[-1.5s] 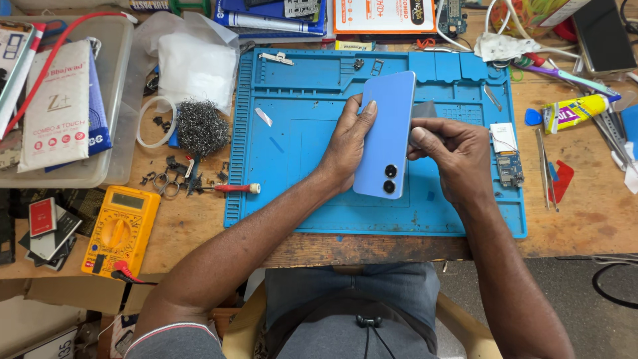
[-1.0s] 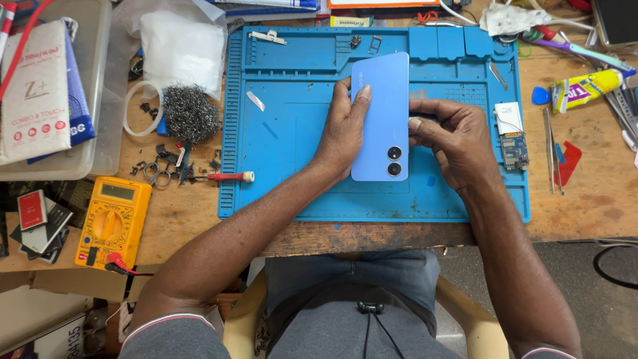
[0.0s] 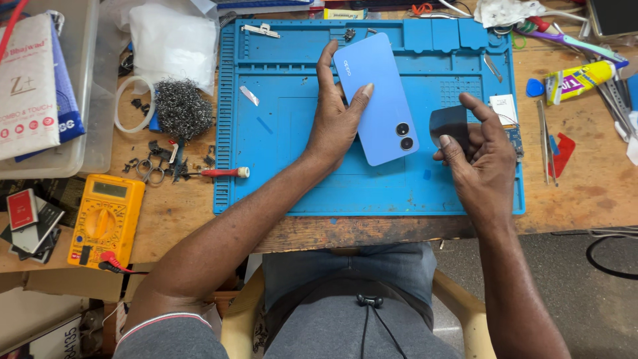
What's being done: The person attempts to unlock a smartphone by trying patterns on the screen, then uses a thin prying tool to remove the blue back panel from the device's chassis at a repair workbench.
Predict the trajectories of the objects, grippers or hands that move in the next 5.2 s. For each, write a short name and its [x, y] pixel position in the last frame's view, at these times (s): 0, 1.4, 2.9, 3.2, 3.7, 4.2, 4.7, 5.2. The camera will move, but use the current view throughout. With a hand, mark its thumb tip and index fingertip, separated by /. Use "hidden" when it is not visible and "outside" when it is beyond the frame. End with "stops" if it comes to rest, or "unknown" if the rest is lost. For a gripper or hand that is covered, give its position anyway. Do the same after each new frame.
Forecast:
blue smartphone: [376, 99] [355, 131] [357, 131] [358, 134] [368, 121] [390, 108] [379, 112] [368, 113]
thin dark prying card: [449, 128] [433, 129] [432, 125] [429, 119] [453, 113] [476, 88] [461, 84] [450, 89]
left hand: [368, 88]/[337, 48] [385, 170]/[387, 108] [392, 163]/[385, 107] [397, 162]/[382, 111] [410, 148]/[401, 81] [424, 143]/[406, 60] [422, 137]/[405, 59] [416, 136]/[402, 64]
right hand: [443, 139]/[473, 94] [429, 130]/[442, 103] [421, 127]/[435, 100] [416, 125]/[431, 94] [438, 114]/[456, 84] [458, 101]/[467, 99] [443, 99]/[448, 99] [434, 98]/[440, 98]

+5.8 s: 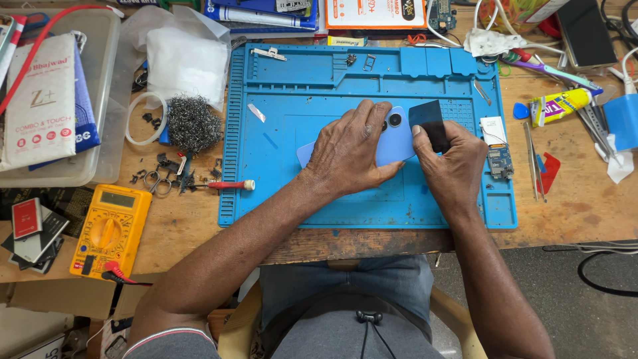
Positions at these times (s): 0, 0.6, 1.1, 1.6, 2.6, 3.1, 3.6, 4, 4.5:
blue smartphone: [359, 146] [356, 146] [358, 147] [360, 148] [360, 152] [366, 134] [370, 138] [372, 142] [372, 136]
thin dark prying card: [428, 124] [422, 128] [425, 127] [424, 122] [429, 146] [448, 143] [431, 140] [425, 129] [413, 163]
left hand: [397, 164]/[387, 106] [392, 164]/[385, 109] [391, 165]/[388, 112] [392, 167]/[390, 115] [396, 169]/[391, 117] [403, 150]/[382, 94] [386, 108]/[374, 78] [385, 113]/[361, 85] [383, 107]/[360, 80]
right hand: [416, 129]/[417, 134] [410, 131]/[413, 138] [411, 130]/[412, 133] [412, 125]/[413, 128] [416, 149]/[417, 157] [431, 147]/[428, 149] [423, 148]/[445, 115] [416, 138]/[441, 98] [420, 162]/[432, 134]

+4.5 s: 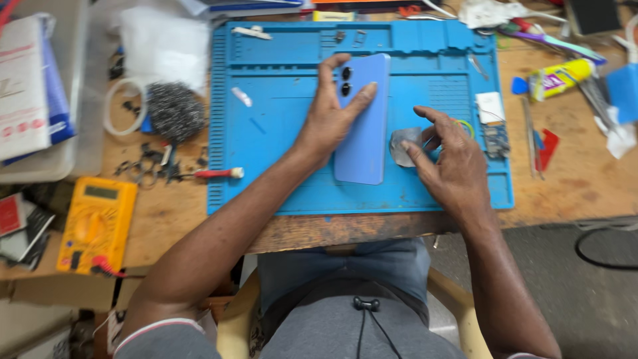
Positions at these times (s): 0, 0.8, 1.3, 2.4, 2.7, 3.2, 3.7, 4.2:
blue smartphone: [362, 119] [355, 123] [349, 123] [342, 126] [350, 115] [348, 133] [343, 145] [345, 147]
small metal blade: [477, 67] hidden hidden [473, 84] [416, 114] [424, 138] [408, 140] [383, 132]
left hand: [372, 87]/[347, 58] [343, 77]/[343, 65] [379, 95]/[372, 92] [369, 91]/[346, 66] [344, 81]/[327, 63] [339, 139]/[331, 85] [340, 184]/[358, 123] [319, 180]/[337, 118]
right hand: [412, 144]/[424, 114] [487, 69]/[482, 68] [480, 79]/[475, 69] [476, 87]/[466, 72] [418, 152]/[417, 122] [426, 149]/[427, 137] [411, 147]/[412, 143] [389, 141]/[389, 138]

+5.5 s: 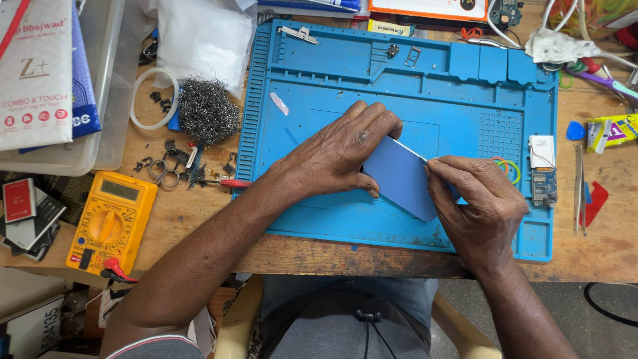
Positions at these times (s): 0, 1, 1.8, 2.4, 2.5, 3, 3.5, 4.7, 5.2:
blue smartphone: [394, 174] [393, 173] [392, 174] [398, 175] [399, 174] [397, 174] [399, 176] [396, 150] [398, 155]
small metal blade: [428, 164] [422, 162] [422, 158] [422, 155] [423, 154] [420, 156] [422, 160] [472, 174] [432, 194]
left hand: [375, 206]/[398, 141] [373, 198]/[396, 140] [373, 200]/[396, 138] [373, 200]/[394, 140] [373, 200]/[395, 140] [372, 198]/[394, 139] [374, 196]/[398, 138] [382, 131]/[384, 115] [354, 188]/[380, 116]
right hand: [431, 172]/[433, 163] [427, 179]/[426, 166] [428, 179]/[423, 161] [435, 159]/[426, 151] [432, 157]/[426, 153] [434, 161]/[427, 154] [432, 165]/[432, 160] [481, 181]/[486, 177] [440, 199]/[446, 195]

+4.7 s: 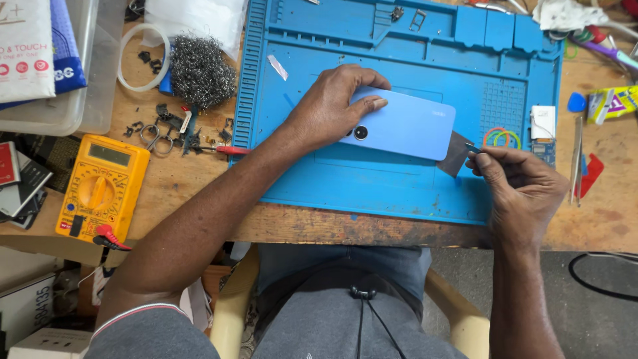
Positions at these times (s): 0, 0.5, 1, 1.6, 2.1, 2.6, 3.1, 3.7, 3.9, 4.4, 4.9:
small metal blade: [473, 149] [432, 168] [396, 161] [397, 158] [402, 151] [401, 155] [399, 152] [399, 151] [411, 142] hidden hidden
left hand: [384, 103]/[386, 88] [353, 163]/[381, 88] [351, 161]/[374, 94] [355, 158]/[371, 95] [364, 155]/[370, 100] [358, 161]/[369, 102] [358, 159]/[369, 103] [362, 156]/[369, 104] [357, 158]/[368, 102] [358, 154]/[385, 89] [372, 137]/[379, 97]
right hand: [481, 155]/[486, 151] [440, 174]/[446, 169] [406, 169]/[405, 159] [405, 166]/[406, 161] [414, 160]/[412, 154] [411, 159]/[410, 152] [407, 159]/[408, 156] [407, 157]/[409, 154] [425, 147]/[424, 141] [458, 168]/[470, 121] [445, 159]/[450, 141]

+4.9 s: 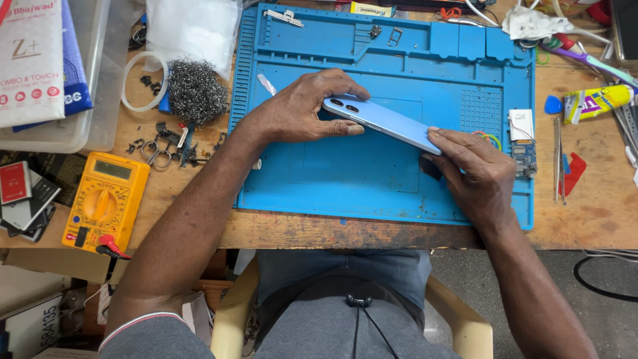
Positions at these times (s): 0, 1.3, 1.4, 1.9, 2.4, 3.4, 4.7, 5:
blue smartphone: [384, 123] [391, 134] [393, 136] [417, 97] [389, 142] [388, 135] [378, 120] [375, 118]
left hand: [358, 137]/[363, 100] [369, 164]/[391, 102] [373, 168]/[398, 106] [389, 101]/[380, 49] [398, 126]/[407, 88] [383, 171]/[410, 101] [392, 142]/[369, 76] [389, 135]/[364, 75]
right hand: [430, 153]/[430, 135] [425, 174]/[468, 126] [423, 175]/[467, 126] [434, 157]/[446, 133] [430, 145]/[436, 119] [440, 147]/[416, 133] [409, 97]/[390, 83] [409, 95]/[386, 86]

